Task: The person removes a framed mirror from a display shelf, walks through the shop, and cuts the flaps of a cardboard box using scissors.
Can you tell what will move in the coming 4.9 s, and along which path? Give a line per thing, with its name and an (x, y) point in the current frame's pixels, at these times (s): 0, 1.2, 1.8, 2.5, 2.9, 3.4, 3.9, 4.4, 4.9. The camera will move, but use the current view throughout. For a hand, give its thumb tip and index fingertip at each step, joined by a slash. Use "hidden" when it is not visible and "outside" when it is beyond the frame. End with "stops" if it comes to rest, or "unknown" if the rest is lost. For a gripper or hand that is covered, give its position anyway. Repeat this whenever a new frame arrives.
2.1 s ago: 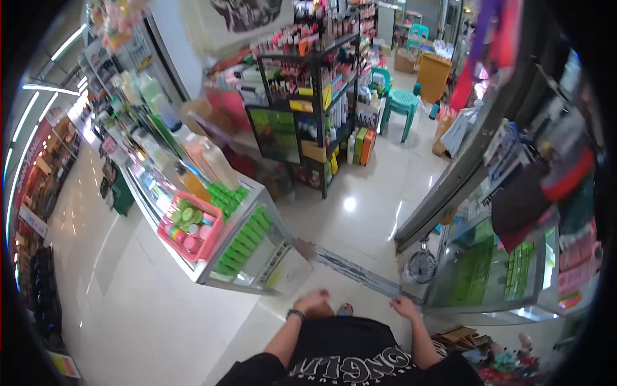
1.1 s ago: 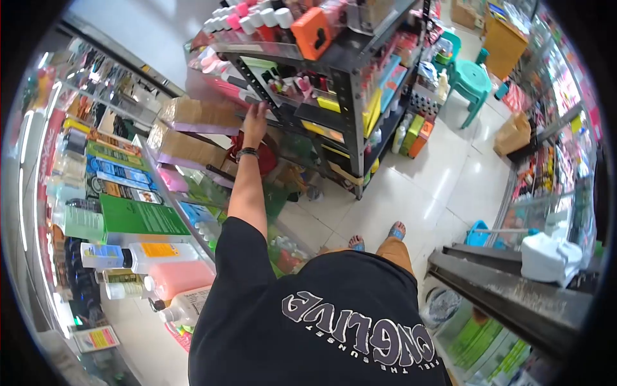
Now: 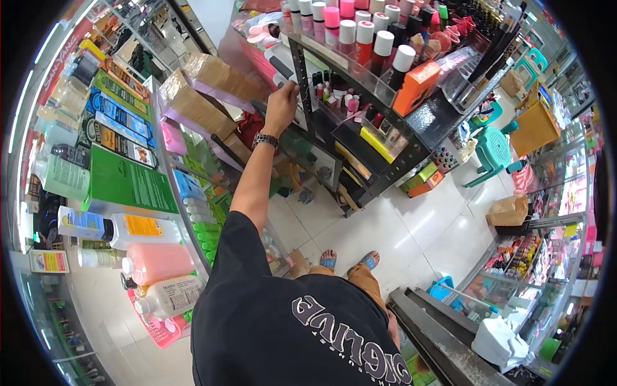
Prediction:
black-framed mirror: (307, 154) (311, 139) (307, 140) (308, 138) (299, 135) (305, 135) (306, 137) (301, 137) (307, 143)
left hand: (297, 90)/(295, 92) (292, 55)/(290, 55) (291, 57)/(288, 56) (288, 56)/(287, 53) (284, 54)/(282, 52) (286, 51)/(280, 50) (290, 55)/(284, 53) (289, 54)/(281, 54) (285, 57)/(281, 58)
right hand: (385, 312)/(384, 310) (376, 323)/(379, 320) (379, 323)/(383, 322) (383, 319)/(386, 314) (380, 316)/(382, 311) (378, 317)/(381, 314) (379, 320)/(382, 317) (378, 323)/(380, 321) (380, 268)/(374, 260)

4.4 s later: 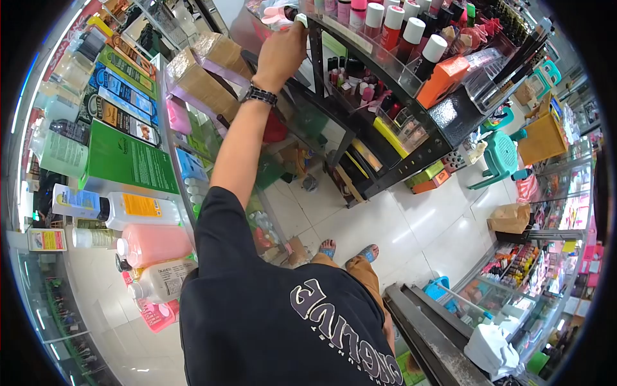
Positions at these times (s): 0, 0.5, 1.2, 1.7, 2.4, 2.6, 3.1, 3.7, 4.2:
black-framed mirror: (310, 123) (312, 125) (254, 76) (265, 81) (271, 90) (266, 83) (265, 87) (269, 92) (269, 90)
left hand: (305, 34)/(298, 34) (302, 38)/(297, 38) (298, 45)/(292, 47) (294, 38)/(288, 40) (294, 40)/(288, 43) (298, 44)/(292, 47) (299, 58)/(294, 60) stops
right hand: (375, 318)/(377, 317) (383, 263)/(377, 255) (330, 43)/(328, 44) (337, 46)/(331, 44) (366, 53)/(357, 48) (337, 47)/(334, 44) (326, 51)/(327, 48) (329, 54)/(331, 49) (328, 58)/(329, 51)

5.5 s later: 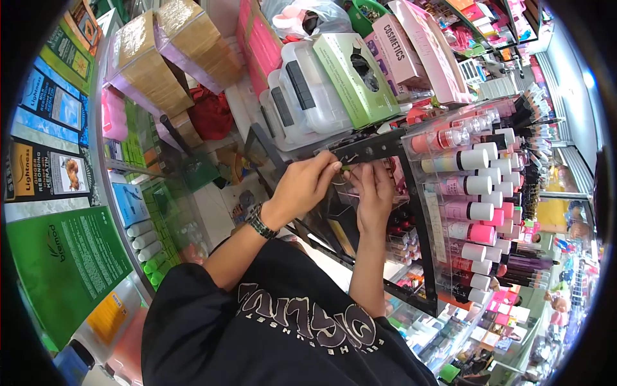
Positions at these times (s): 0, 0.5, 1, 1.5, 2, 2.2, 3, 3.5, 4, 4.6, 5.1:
black-framed mirror: (280, 179) (289, 187) (277, 179) (283, 183) (273, 195) (265, 207) (274, 221) (276, 216) (273, 221) (276, 213) (268, 210)
left hand: (334, 170)/(329, 171) (314, 156)/(314, 151) (245, 222)/(245, 220) (279, 323)/(276, 323) (258, 325)/(257, 325) (256, 326)/(256, 327) (252, 323)/(252, 323) (254, 320)/(254, 321) unknown
right hand: (365, 167)/(360, 158) (322, 247)/(339, 233) (308, 244)/(316, 238) (302, 229)/(309, 221) (284, 241)/(285, 238) (288, 253)/(287, 249) (296, 278)/(295, 272) (294, 279)/(295, 272) (291, 279)/(293, 275) (291, 270)/(293, 262) (292, 268)/(295, 259)

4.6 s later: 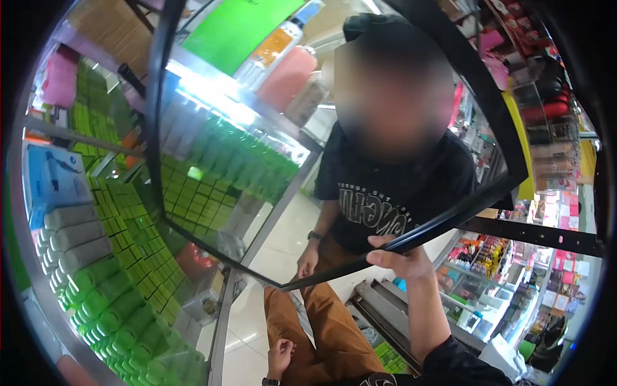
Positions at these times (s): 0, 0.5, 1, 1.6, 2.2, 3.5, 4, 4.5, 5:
black-framed mirror: (313, 135) (295, 136) (322, 137) (313, 134) (331, 89) hidden hidden hidden hidden
left hand: (290, 344)/(291, 344) (287, 345)/(288, 345) (287, 340)/(288, 341) (283, 341)/(284, 342) (266, 358)/(267, 358) (418, 265)/(407, 266) (472, 196)/(466, 194) (498, 184)/(493, 183) (519, 178)/(515, 178)
right hand: (367, 260)/(367, 242) (367, 254)/(369, 234) (373, 253)/(374, 231) (361, 265)/(360, 247) (373, 210)/(370, 201) (461, 318)/(446, 315) (479, 271)/(472, 269) (524, 248)/(524, 242) (537, 232)/(537, 226)

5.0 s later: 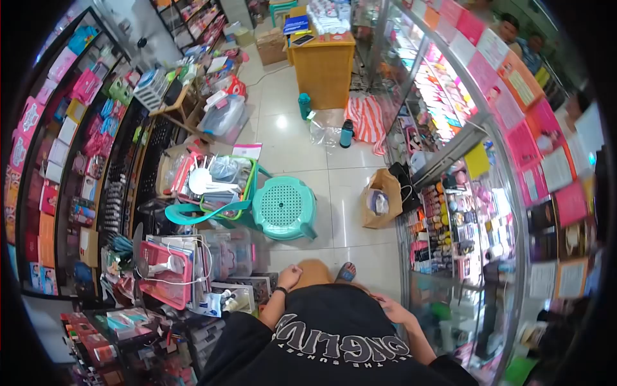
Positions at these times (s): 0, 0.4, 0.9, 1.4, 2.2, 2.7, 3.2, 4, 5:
grey checked cloth: hidden hidden (376, 120) (314, 10) hidden hidden outside hidden (248, 12)
left hand: (299, 271)/(298, 274) (299, 234)/(297, 239) (306, 142)/(306, 146) (286, 122)/(285, 130) (229, 92)/(230, 97) (231, 79)/(231, 85) (232, 57)/(233, 63) (227, 64)/(226, 69) (246, 39)/(246, 43)
right hand: (377, 311)/(370, 302) (386, 219)/(382, 208) (375, 121)/(371, 119) (318, 12)/(313, 10) outside outside outside outside (248, 13)/(248, 13)

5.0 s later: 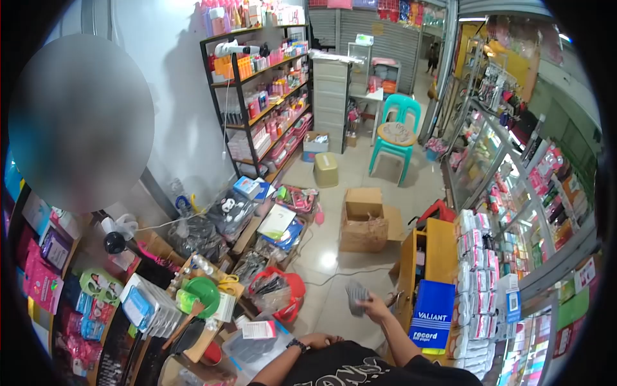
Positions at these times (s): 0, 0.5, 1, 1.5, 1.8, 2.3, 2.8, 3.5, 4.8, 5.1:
left hand: (329, 348)/(327, 348) (360, 346)/(360, 351) (360, 352)/(351, 353) (353, 342)/(349, 343) (284, 337)/(284, 338) outside outside outside outside outside
right hand: (357, 305)/(355, 298) (363, 347)/(361, 343) (359, 330)/(357, 325) (326, 329)/(321, 324) (300, 346)/(294, 341) outside outside outside (349, 385)/(343, 383) (359, 375)/(355, 372)

